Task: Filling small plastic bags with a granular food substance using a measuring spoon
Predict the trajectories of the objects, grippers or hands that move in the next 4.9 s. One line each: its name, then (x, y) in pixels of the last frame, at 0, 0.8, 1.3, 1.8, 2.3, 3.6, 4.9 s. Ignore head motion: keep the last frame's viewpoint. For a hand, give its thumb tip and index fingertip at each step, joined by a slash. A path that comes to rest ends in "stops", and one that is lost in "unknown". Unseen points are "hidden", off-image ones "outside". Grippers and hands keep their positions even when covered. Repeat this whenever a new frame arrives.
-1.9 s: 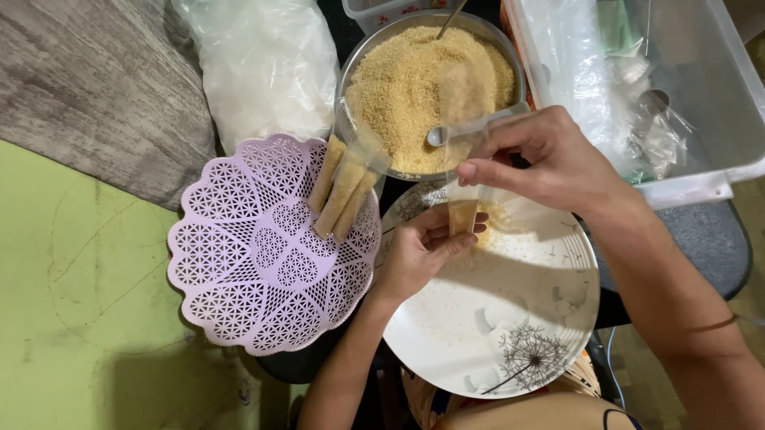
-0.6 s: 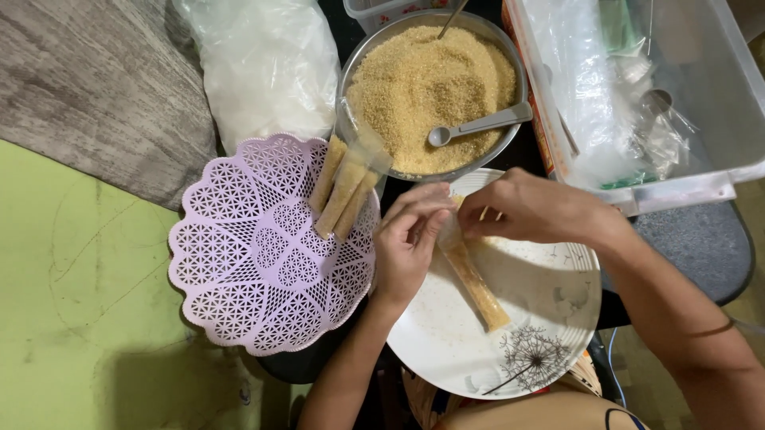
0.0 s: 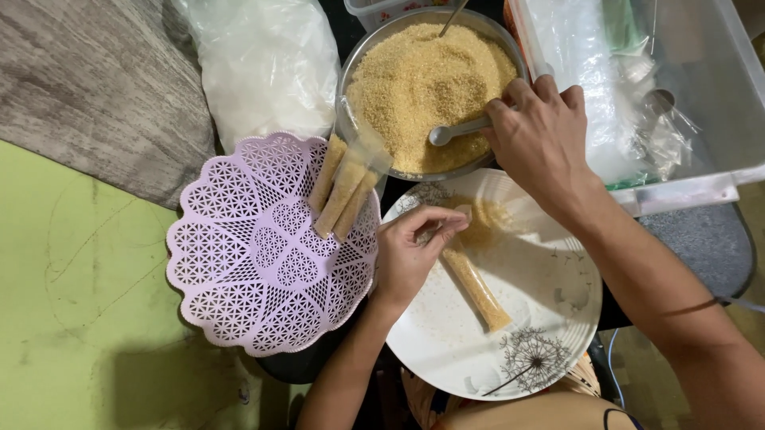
gray measuring spoon: (476, 125) (434, 115) (444, 128) (482, 122) (468, 146) (518, 178) (464, 121)
right hand: (485, 131)/(500, 115) (451, 121)/(438, 116) (455, 131)/(439, 138) (509, 126)/(493, 123) (467, 148)/(463, 143) (517, 185)/(495, 174) (450, 191)/(447, 189)

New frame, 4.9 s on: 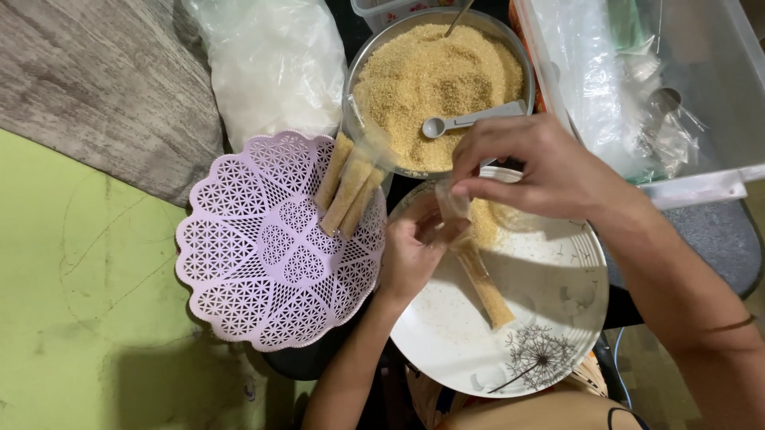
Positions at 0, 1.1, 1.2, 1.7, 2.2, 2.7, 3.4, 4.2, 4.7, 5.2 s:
narrow plastic bag full of granules: (476, 265) (476, 172) (448, 153) (327, 175) (335, 174) stops
narrow clear plastic bag: hidden hidden hidden hidden hidden hidden hidden (488, 229) (466, 229) (481, 262)
left hand: (469, 222)/(459, 203) (485, 251)/(459, 210) (486, 244)/(465, 221) (476, 236)/(475, 218) (461, 234)/(468, 244) (491, 247)/(480, 242) (483, 233)/(485, 225) (484, 247)/(488, 261) (477, 228)/(470, 225) (500, 257)/(469, 193)
right hand: (455, 188)/(452, 187) (475, 138)/(477, 143) (444, 103)/(454, 128) (337, 123)/(344, 131) (468, 192)/(494, 197) (622, 106)/(616, 108) (690, 122)/(605, 86) (477, 192)/(463, 190) (448, 193)/(446, 200) (478, 196)/(466, 193)

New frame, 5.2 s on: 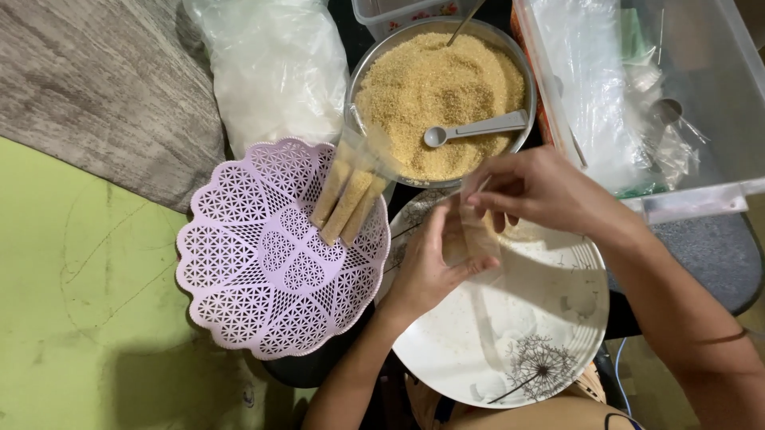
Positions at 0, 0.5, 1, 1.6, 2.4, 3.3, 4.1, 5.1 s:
narrow clear plastic bag: (482, 272) (481, 291) (477, 291) (483, 289) (481, 298) (487, 308) (483, 304) (482, 304)
left hand: (501, 268)/(470, 203) (454, 222)/(449, 220) (468, 229)/(454, 215) (473, 234)/(453, 232) (479, 242)/(466, 228) (482, 251)/(476, 232) (480, 245)/(472, 226) (479, 244)/(473, 228)
right hand: (480, 206)/(468, 202) (462, 233)/(462, 228) (473, 226)/(471, 224) (481, 199)/(476, 190) (481, 182)/(477, 181) (463, 137)/(452, 139) (458, 132)/(458, 128) (460, 145)/(469, 140)

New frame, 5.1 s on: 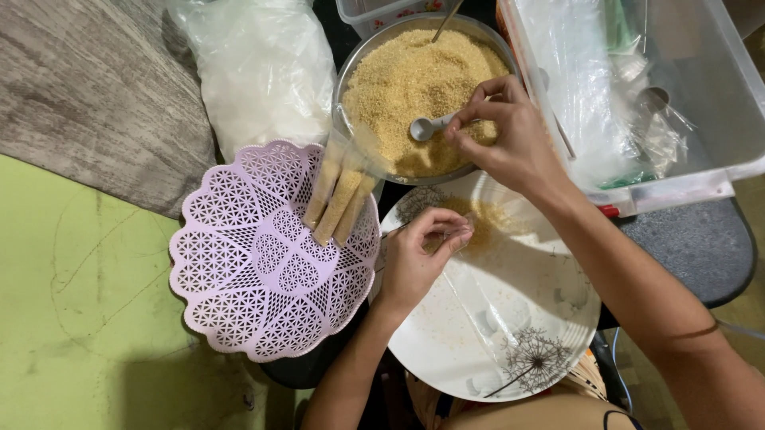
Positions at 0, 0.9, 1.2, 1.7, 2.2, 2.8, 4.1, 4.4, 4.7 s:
gray measuring spoon: (452, 121) (462, 118) (462, 118) (454, 121) (453, 130) (464, 104) (465, 115) (473, 113) (473, 137)
left hand: (469, 239)/(462, 223) (467, 242)/(463, 224) (465, 242)/(463, 222) (467, 240)/(462, 222) (467, 239)/(462, 222) (469, 232)/(461, 223) (464, 235)/(460, 220) (461, 229)/(456, 215) (457, 222)/(456, 214)
right hand: (447, 141)/(455, 136) (530, 155)/(534, 158) (501, 176)/(499, 171) (453, 136)/(464, 130) (475, 125)/(476, 120) (490, 129)/(477, 122) (475, 119)/(461, 109) (478, 106)/(470, 99) (471, 118)/(455, 125)

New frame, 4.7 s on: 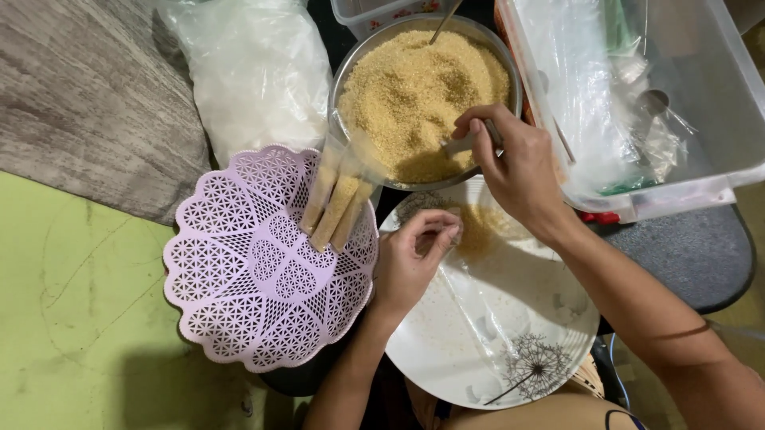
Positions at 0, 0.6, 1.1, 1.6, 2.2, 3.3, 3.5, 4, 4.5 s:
gray measuring spoon: (471, 141) (480, 119) (501, 150) (495, 168) (501, 182) (493, 124) (513, 143) (506, 163) (508, 173)
left hand: (454, 227)/(453, 219) (458, 234)/(455, 219) (451, 234)/(448, 220) (460, 242)/(453, 223) (459, 240)/(453, 224) (461, 243)/(454, 216) (461, 243)/(453, 218) (461, 248)/(453, 227) (462, 250)/(454, 234)
right hand: (469, 122)/(452, 129) (527, 85)/(497, 97) (554, 86)/(506, 87) (544, 120)/(498, 119) (538, 145)/(510, 163) (562, 77)/(518, 92) (592, 71)/(530, 90) (576, 98)/(523, 114) (587, 127)/(533, 143)

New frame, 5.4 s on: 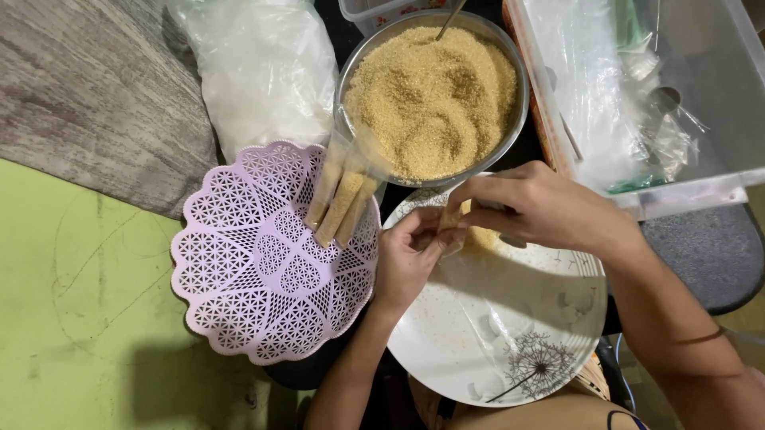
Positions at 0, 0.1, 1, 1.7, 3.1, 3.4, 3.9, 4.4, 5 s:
gray measuring spoon: (507, 215) (506, 217) (467, 145) (514, 142) (521, 166) (471, 145) (474, 134) (524, 148) (529, 164)
right hand: (461, 224)/(451, 211) (459, 225)/(457, 216) (479, 131)/(467, 116) (571, 85)/(556, 74) (583, 146)/(586, 149) (489, 129)/(479, 122) (528, 98)/(516, 91) (591, 88)/(586, 84) (602, 119)/(600, 114)

